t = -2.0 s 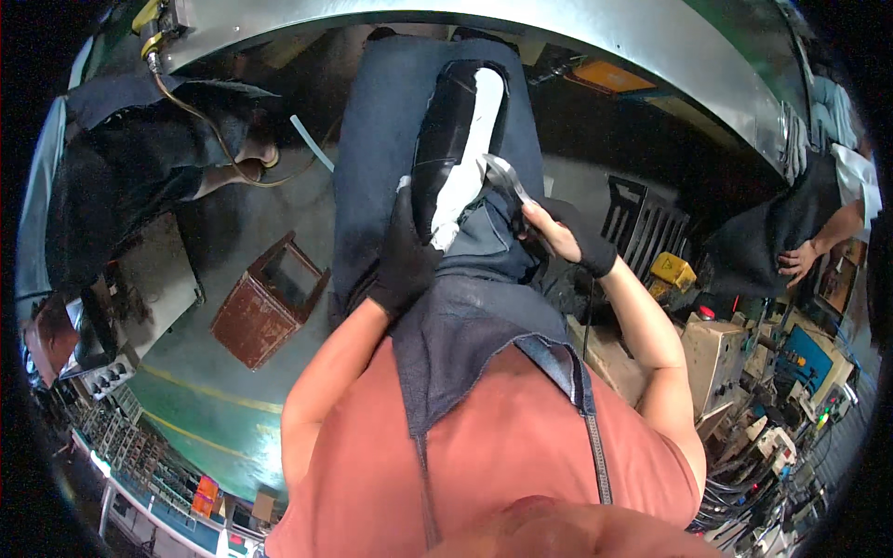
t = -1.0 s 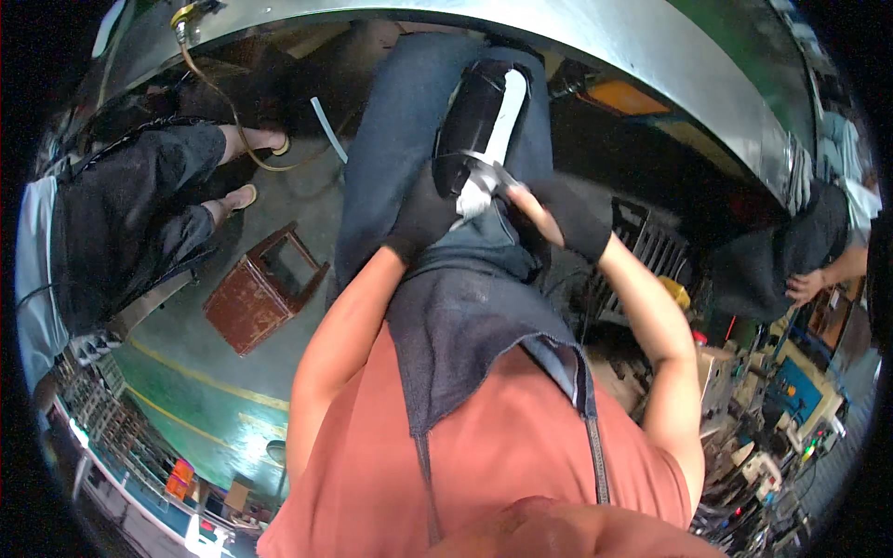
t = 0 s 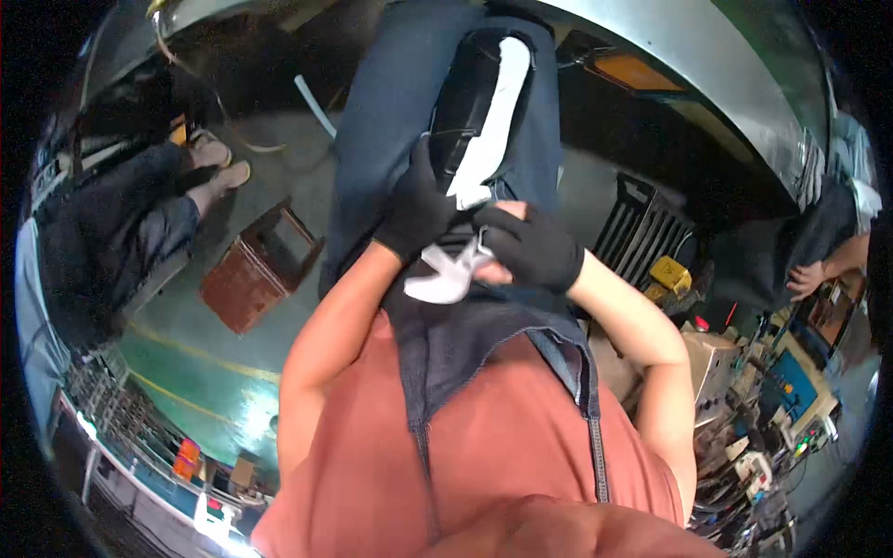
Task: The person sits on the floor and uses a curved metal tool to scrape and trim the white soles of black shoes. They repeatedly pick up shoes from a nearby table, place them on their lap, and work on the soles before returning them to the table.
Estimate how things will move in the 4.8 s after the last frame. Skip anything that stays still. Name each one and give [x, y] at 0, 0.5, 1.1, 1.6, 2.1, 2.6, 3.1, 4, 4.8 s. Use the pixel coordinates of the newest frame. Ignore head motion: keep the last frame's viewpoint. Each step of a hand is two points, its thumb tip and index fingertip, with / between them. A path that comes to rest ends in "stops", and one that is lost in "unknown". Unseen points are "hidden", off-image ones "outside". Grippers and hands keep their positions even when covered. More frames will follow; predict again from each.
curved metal lasting pliers: [458, 268] [474, 237] [590, 174] [542, 163] [521, 159] [513, 131] [553, 123] [515, 119] [523, 164]
black shoe with white sole: [483, 114] [477, 114] [493, 81] [496, 106] [486, 74] [469, 91] [479, 90] [464, 97] outside
left hand: [479, 200]/[431, 136] [470, 194]/[434, 131] [466, 122]/[446, 79] [489, 172]/[445, 99] [473, 122]/[444, 83] [449, 101]/[449, 70] [495, 82]/[475, 50] [471, 109]/[454, 70] outside
right hand: [477, 241]/[496, 219] [486, 242]/[502, 218] [599, 203]/[584, 223] [554, 187]/[562, 194] [533, 168]/[553, 167] [526, 159]/[536, 158] [561, 149]/[572, 160] [523, 150]/[529, 163] [536, 165]/[503, 177]

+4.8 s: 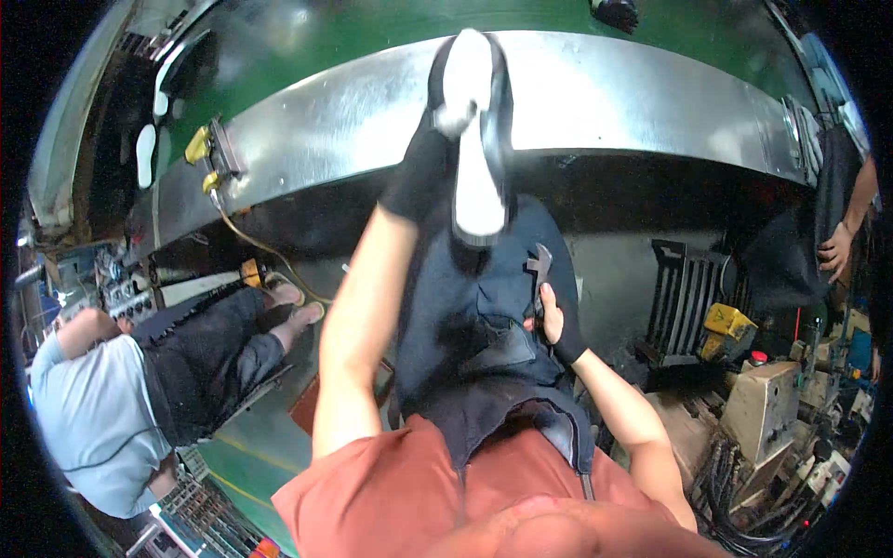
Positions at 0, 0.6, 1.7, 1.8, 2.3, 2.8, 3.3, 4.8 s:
curved metal lasting pliers: [540, 282] [517, 229] [515, 254] [514, 253] [511, 248] [511, 231] [511, 226] [462, 294]
black shoe with white sole: [474, 137] outside outside outside outside outside outside hidden
black shoe with white sole: hidden hidden [119, 127] [119, 127] [119, 127] [252, 13] outside [344, 430]
left hand: [464, 111]/[465, 97] [428, 275]/[435, 278] [424, 297]/[435, 309] [424, 299]/[435, 307] [381, 92]/[368, 69] [280, 55]/[259, 49] [325, 17]/[318, 23] [442, 220]/[452, 215]
right hand: [547, 282]/[528, 296] [523, 225]/[514, 264] [519, 243]/[512, 272] [518, 244]/[511, 274] [521, 237]/[511, 278] [515, 200]/[503, 235] [518, 201]/[505, 242] [481, 292]/[460, 320]

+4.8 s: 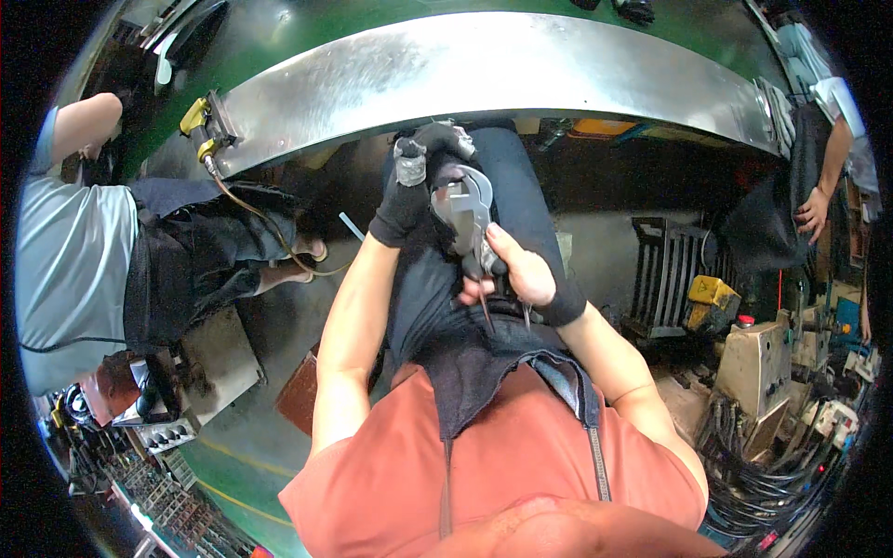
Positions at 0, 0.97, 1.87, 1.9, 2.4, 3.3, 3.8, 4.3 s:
curved metal lasting pliers: [470, 234] hidden [501, 175] [498, 178] [531, 198] [503, 258] [510, 241] [562, 257]
black shoe with white sole: [453, 188] [480, 269] [465, 197] [467, 200] [507, 183] [471, 204] [475, 207] [457, 241]
left hand: [455, 156]/[463, 155] [513, 296]/[480, 233] [458, 228]/[443, 206] [460, 232]/[445, 207] [485, 186]/[458, 157] [481, 257]/[475, 248] [468, 262]/[474, 250] [432, 280]/[402, 233]
right hand: [489, 230]/[467, 262] [523, 337]/[515, 329] [511, 180]/[516, 200] [511, 185]/[522, 202] [541, 203]/[563, 221] [518, 266]/[529, 260] [525, 256]/[537, 259] [571, 268]/[586, 273]

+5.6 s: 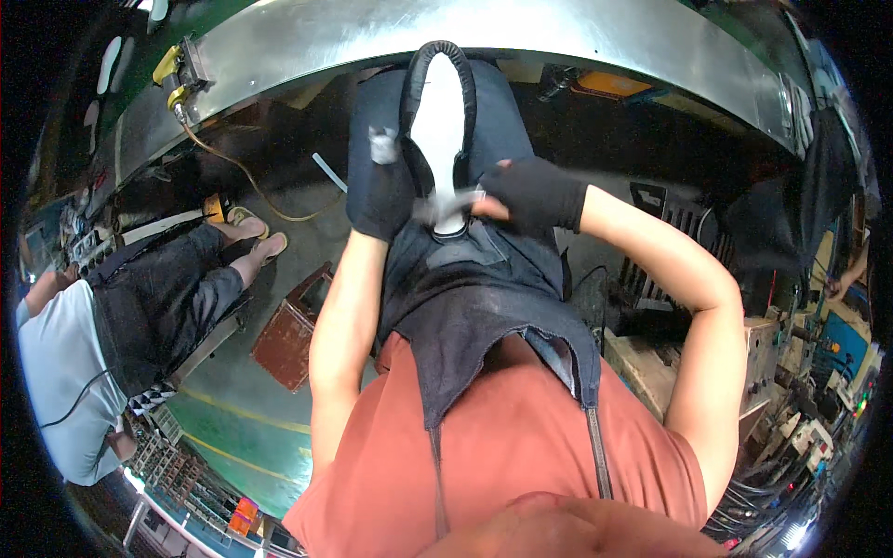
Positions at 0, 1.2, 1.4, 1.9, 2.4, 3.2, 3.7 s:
curved metal lasting pliers: [458, 204] [473, 169] [463, 183] [462, 167] [507, 138] [470, 110] [529, 185]
black shoe with white sole: [438, 137] [443, 130] [425, 122] [436, 134] [495, 126] [478, 135] [452, 138]
left hand: [427, 145]/[421, 129] [441, 166]/[404, 140] [425, 159]/[392, 136] [414, 147]/[410, 129] [468, 117]/[451, 97] [483, 150]/[456, 97] [456, 175]/[431, 128]
right hand: [482, 208]/[499, 193] [493, 180]/[513, 182] [482, 201]/[499, 191] [480, 182]/[493, 188] [524, 155]/[540, 162] [496, 137]/[507, 145] [536, 181]/[512, 208]

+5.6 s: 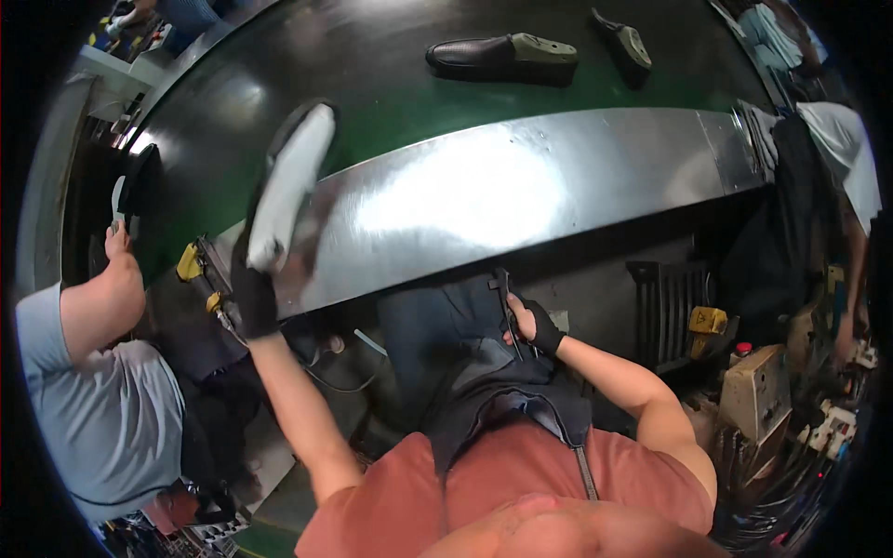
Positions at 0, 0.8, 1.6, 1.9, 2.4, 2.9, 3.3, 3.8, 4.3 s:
curved metal lasting pliers: [507, 307] [481, 397] [526, 408] [528, 408] [537, 439] [522, 444] [527, 435] [518, 333] [536, 349]
black shoe with white sole: [287, 188] [463, 370] [498, 376] [497, 374] [506, 432] [499, 431] [495, 416] [484, 359] [507, 346]
left hand: [260, 239]/[255, 231] [421, 342]/[464, 333] [464, 408]/[439, 377] [465, 393]/[456, 362] [502, 414]/[508, 400] [487, 401]/[499, 401] [456, 378]/[482, 359] [469, 358]/[455, 337] [499, 334]/[478, 311]
right hand: [508, 291]/[502, 322] [494, 387]/[481, 407] [524, 423]/[520, 404] [523, 424]/[520, 406] [535, 446]/[538, 421] [526, 449]/[528, 428] [527, 435]/[526, 417] [524, 329]/[520, 349] [544, 346]/[555, 352]

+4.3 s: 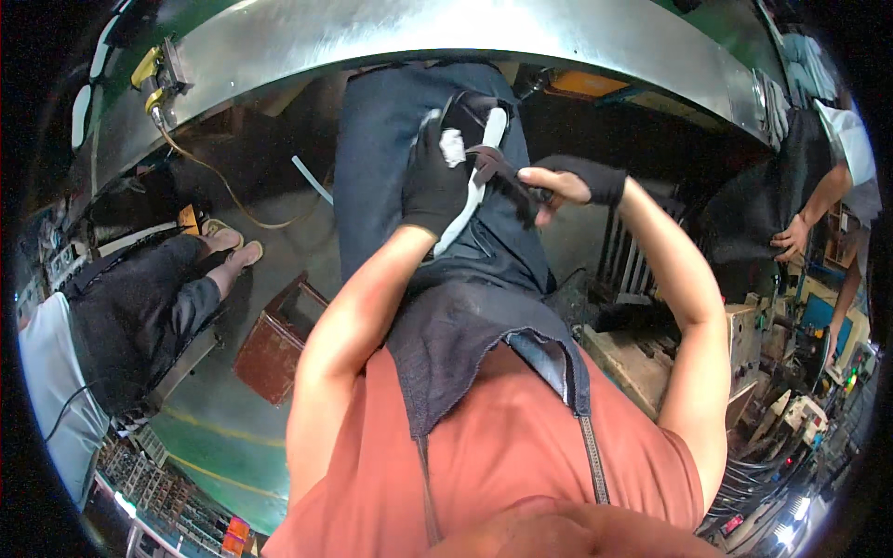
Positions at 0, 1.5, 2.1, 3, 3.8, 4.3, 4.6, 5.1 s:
curved metal lasting pliers: [505, 179] [505, 211] [500, 228] [518, 182] [476, 191] [464, 184] [437, 173] [516, 163]
black shoe with white sole: [469, 167] [455, 174] [434, 198] [443, 169] [442, 154] [422, 149] [437, 144] [438, 149]
left hand: [463, 149]/[443, 119] [449, 217]/[435, 196] [402, 241]/[373, 197] [425, 179]/[393, 150] [442, 195]/[411, 162] [389, 145]/[420, 142] [445, 163]/[438, 149] [436, 154]/[405, 133]
right hand: [517, 171]/[527, 193] [515, 221]/[522, 240] [517, 245]/[526, 240] [530, 197]/[535, 209] [495, 194]/[518, 196] [487, 199]/[501, 195] [492, 181]/[503, 172] [520, 179]/[525, 194]

